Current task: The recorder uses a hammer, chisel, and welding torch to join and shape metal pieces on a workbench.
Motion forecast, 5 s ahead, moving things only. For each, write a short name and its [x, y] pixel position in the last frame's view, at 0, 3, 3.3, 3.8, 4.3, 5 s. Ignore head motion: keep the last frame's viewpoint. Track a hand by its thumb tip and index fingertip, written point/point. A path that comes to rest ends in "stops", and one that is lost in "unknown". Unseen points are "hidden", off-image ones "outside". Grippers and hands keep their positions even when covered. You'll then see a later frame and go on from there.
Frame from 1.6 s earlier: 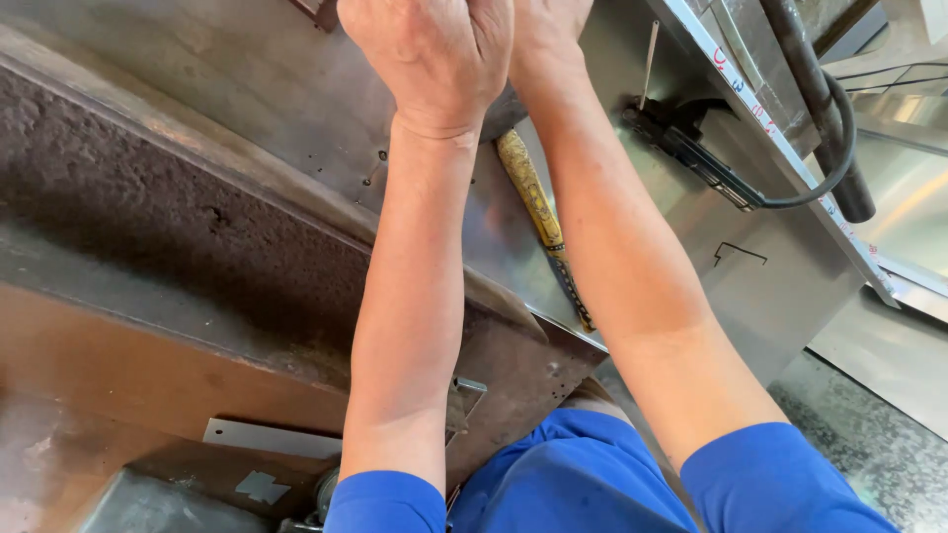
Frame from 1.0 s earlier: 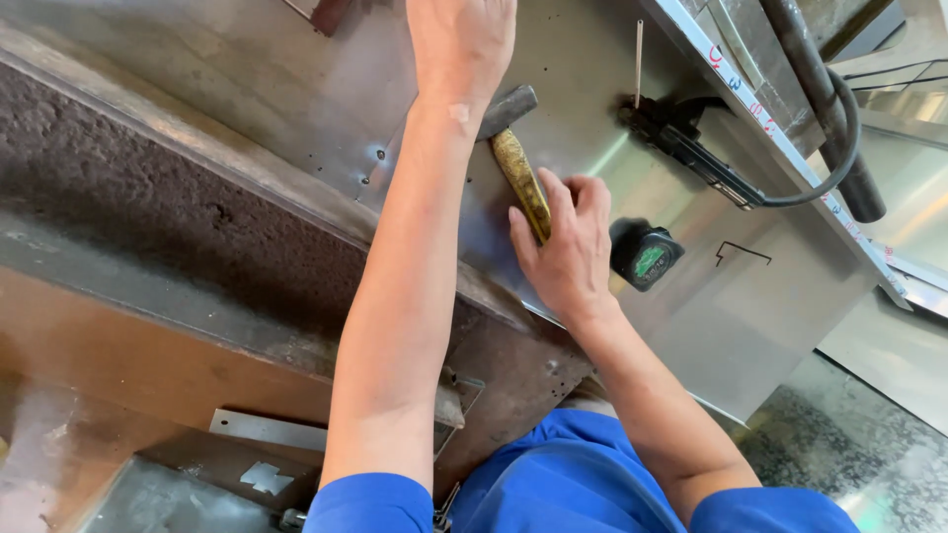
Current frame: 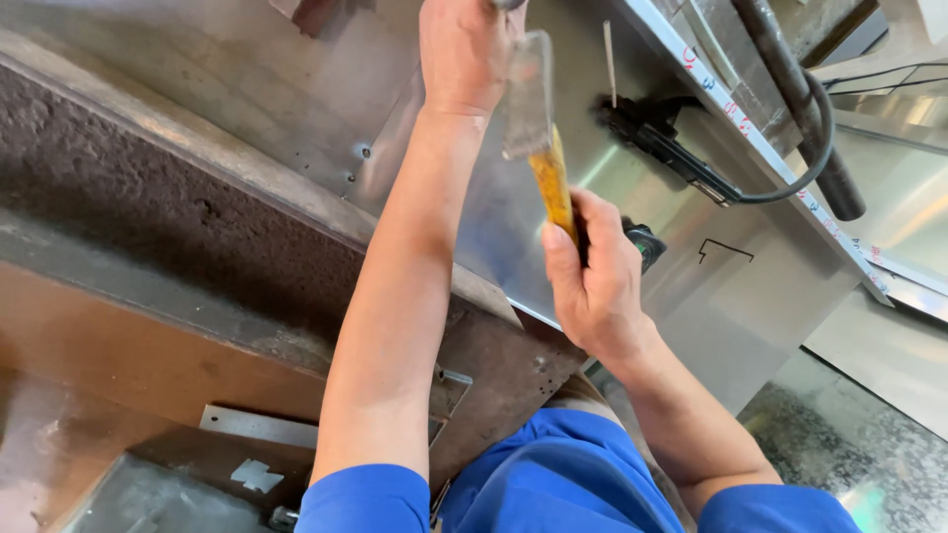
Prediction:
hammer with yellow handle: [552, 190] [522, 190] [535, 189] [559, 86] [517, 41] [531, 11]
right hand: [550, 228]/[563, 194] [519, 214]/[541, 179] [537, 217]/[553, 186] [543, 103]/[568, 29] [506, 55]/outside [519, 41]/outside

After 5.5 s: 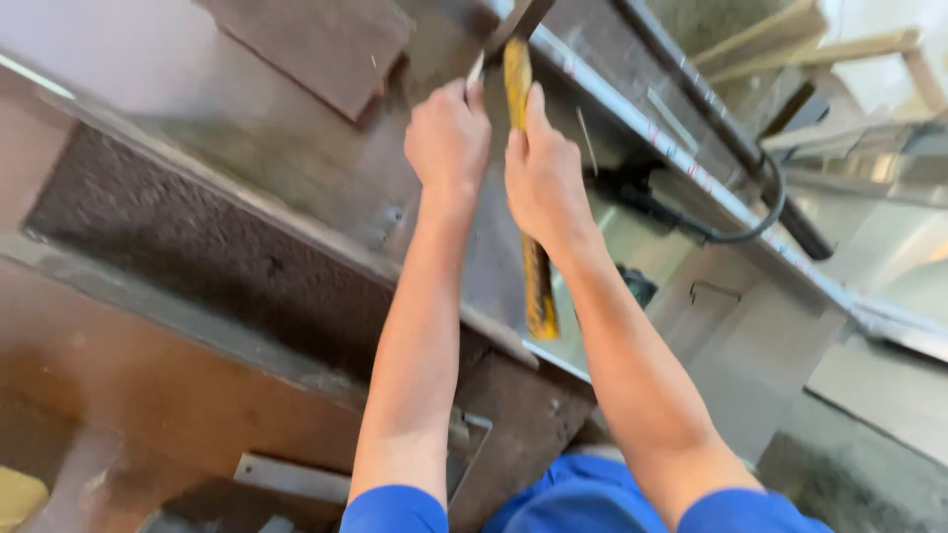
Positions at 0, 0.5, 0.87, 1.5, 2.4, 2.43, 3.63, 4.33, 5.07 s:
hammer with yellow handle: [520, 126] [532, 220] [518, 224] [518, 224] [518, 224] [518, 224] [547, 208] [539, 118] [520, 143]
flat steel chisel: [474, 74] [445, 88] [436, 86] [428, 72] [436, 82] [435, 81] hidden hidden [473, 66]
left hand: [476, 72]/[472, 91] [446, 93]/[433, 117] [435, 90]/[419, 117] [433, 77]/[415, 107] [439, 82]/[421, 108] [440, 82]/[421, 108] [477, 75]/[465, 95] [477, 69]/[472, 91] [477, 72]/[469, 89]
right hand: [521, 125]/[548, 72] [536, 253]/[544, 206] [499, 99]/[524, 57] [478, 45]/[506, 5] [476, 54]/[489, 63] [476, 56]/[489, 68] [537, 222]/[542, 195] [535, 126]/[558, 74] [512, 168]/[532, 108]

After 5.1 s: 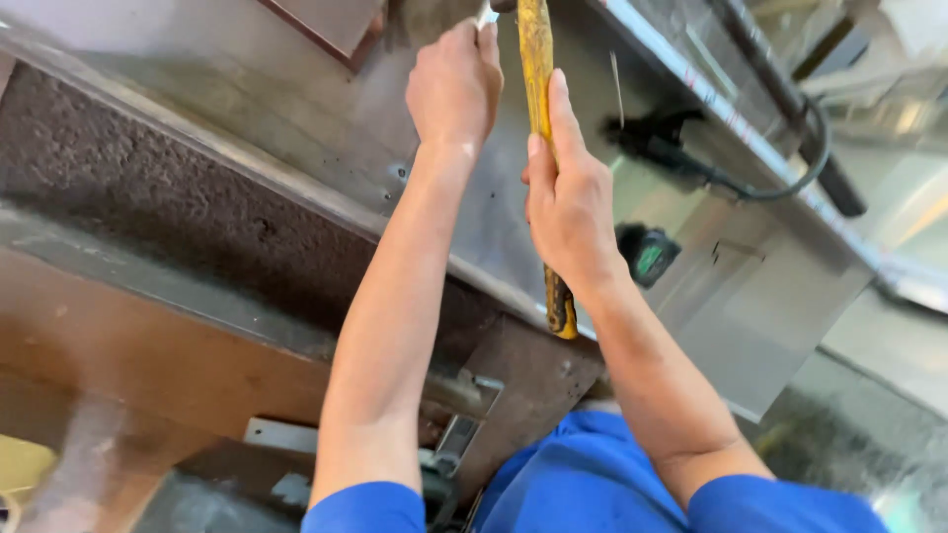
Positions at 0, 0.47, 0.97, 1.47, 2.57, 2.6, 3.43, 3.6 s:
hammer with yellow handle: [539, 111] [530, 194] [530, 189] [530, 189] [550, 142] [561, 174] stops
flat steel chisel: [484, 18] [436, 28] [431, 19] [434, 21] [462, 25] [463, 27] [459, 28] [454, 31]
left hand: [489, 25]/[480, 45] [445, 20]/[433, 37] [439, 15]/[424, 42] [442, 17]/[426, 44] [465, 29]/[452, 51] [465, 30]/[451, 50] [463, 31]/[449, 51] [460, 30]/[444, 54]
right hand: [530, 142]/[555, 69] [533, 215]/[544, 163] [498, 14]/[496, 22] [490, 13]/[492, 22] [510, 163]/[533, 118] [512, 154]/[534, 110] [501, 64]/[512, 18] [512, 175]/[547, 118]

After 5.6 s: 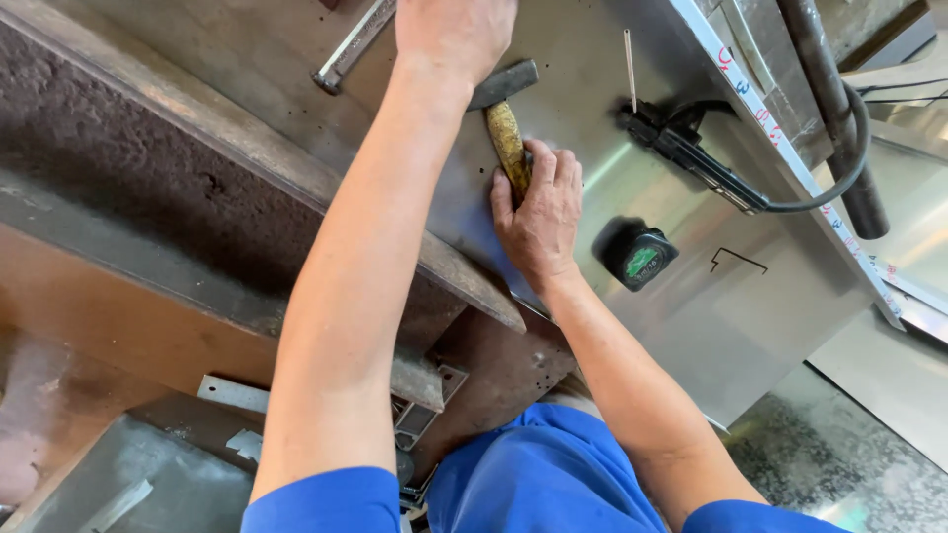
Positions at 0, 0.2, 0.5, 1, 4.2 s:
hammer with yellow handle: [515, 166] [510, 171] [511, 181] [554, 191] [568, 205]
right hand: [500, 178]/[527, 141] [502, 177]/[530, 144] [504, 181]/[529, 147] [510, 182]/[537, 149] [489, 178]/[514, 125]

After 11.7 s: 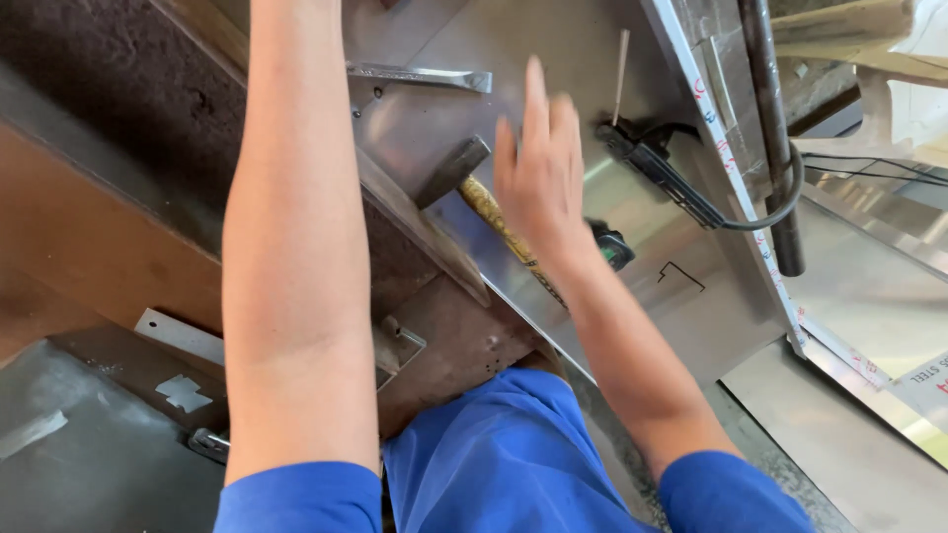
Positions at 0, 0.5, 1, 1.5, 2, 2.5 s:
hammer with yellow handle: [501, 225] [501, 225] [501, 225] [501, 225] [501, 225] [395, 267]

